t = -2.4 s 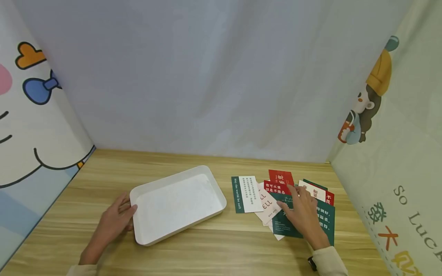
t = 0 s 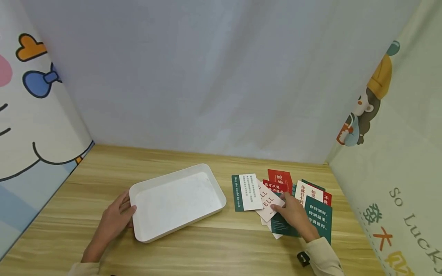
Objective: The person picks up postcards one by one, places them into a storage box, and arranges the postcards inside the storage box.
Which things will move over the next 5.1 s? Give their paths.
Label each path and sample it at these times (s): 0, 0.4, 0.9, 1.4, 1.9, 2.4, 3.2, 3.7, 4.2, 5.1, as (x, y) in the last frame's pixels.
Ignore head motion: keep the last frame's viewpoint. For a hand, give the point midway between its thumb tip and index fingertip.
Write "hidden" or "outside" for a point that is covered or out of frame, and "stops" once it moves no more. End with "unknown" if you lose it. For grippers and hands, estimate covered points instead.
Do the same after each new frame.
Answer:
pink TIME WILL TELL postcard: (267, 202) (268, 203) (270, 203) (275, 196) (274, 190) (264, 186) (248, 184) (232, 188) (225, 190) (212, 196)
right hand: (270, 200) (274, 202) (277, 202) (286, 199) (284, 195) (273, 193) (258, 192) (243, 196) (236, 197) (223, 201)

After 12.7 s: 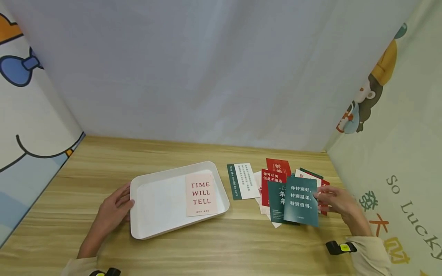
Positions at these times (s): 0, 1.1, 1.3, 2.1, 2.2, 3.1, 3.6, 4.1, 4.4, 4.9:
green postcard with three lines of white text: (301, 201) (271, 190) (265, 189) (244, 187) (243, 187) (220, 185) (208, 185) (204, 189) stops
right hand: (308, 190) (277, 179) (272, 178) (252, 176) (250, 175) (229, 174) (218, 173) (213, 174) stops

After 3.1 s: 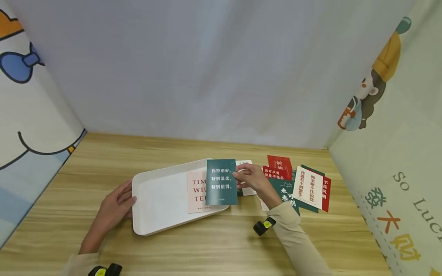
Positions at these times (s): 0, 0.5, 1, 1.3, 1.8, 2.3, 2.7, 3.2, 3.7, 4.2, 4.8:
green postcard with three lines of white text: (222, 182) (210, 182) (206, 186) (206, 189) (205, 188) (202, 190) stops
cream postcard with vertical red text: (308, 188) (308, 188) (308, 188) (308, 188) (308, 188) (308, 188) (308, 188) (308, 188) (308, 188) (308, 188) (314, 178)
right hand: (230, 171) (220, 170) (214, 171) (213, 171) (213, 171) (214, 172) (218, 173) (239, 169) (259, 176) (269, 180) (287, 179)

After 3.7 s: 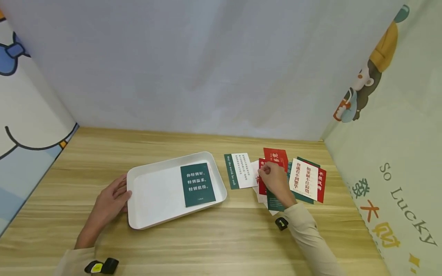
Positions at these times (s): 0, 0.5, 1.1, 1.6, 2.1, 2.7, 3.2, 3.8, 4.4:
right hand: (255, 169) (265, 173) (283, 172) (295, 172) (297, 178) (297, 179) (302, 178) (307, 180) (312, 179)

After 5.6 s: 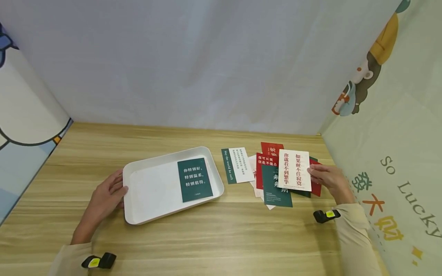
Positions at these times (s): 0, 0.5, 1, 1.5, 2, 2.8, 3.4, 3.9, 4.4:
cream postcard with vertical red text: (294, 170) (279, 169) (262, 169) (247, 170) (235, 170) (214, 170) (202, 175) stops
right hand: (299, 167) (285, 164) (269, 162) (254, 163) (243, 163) (224, 162) (210, 164) stops

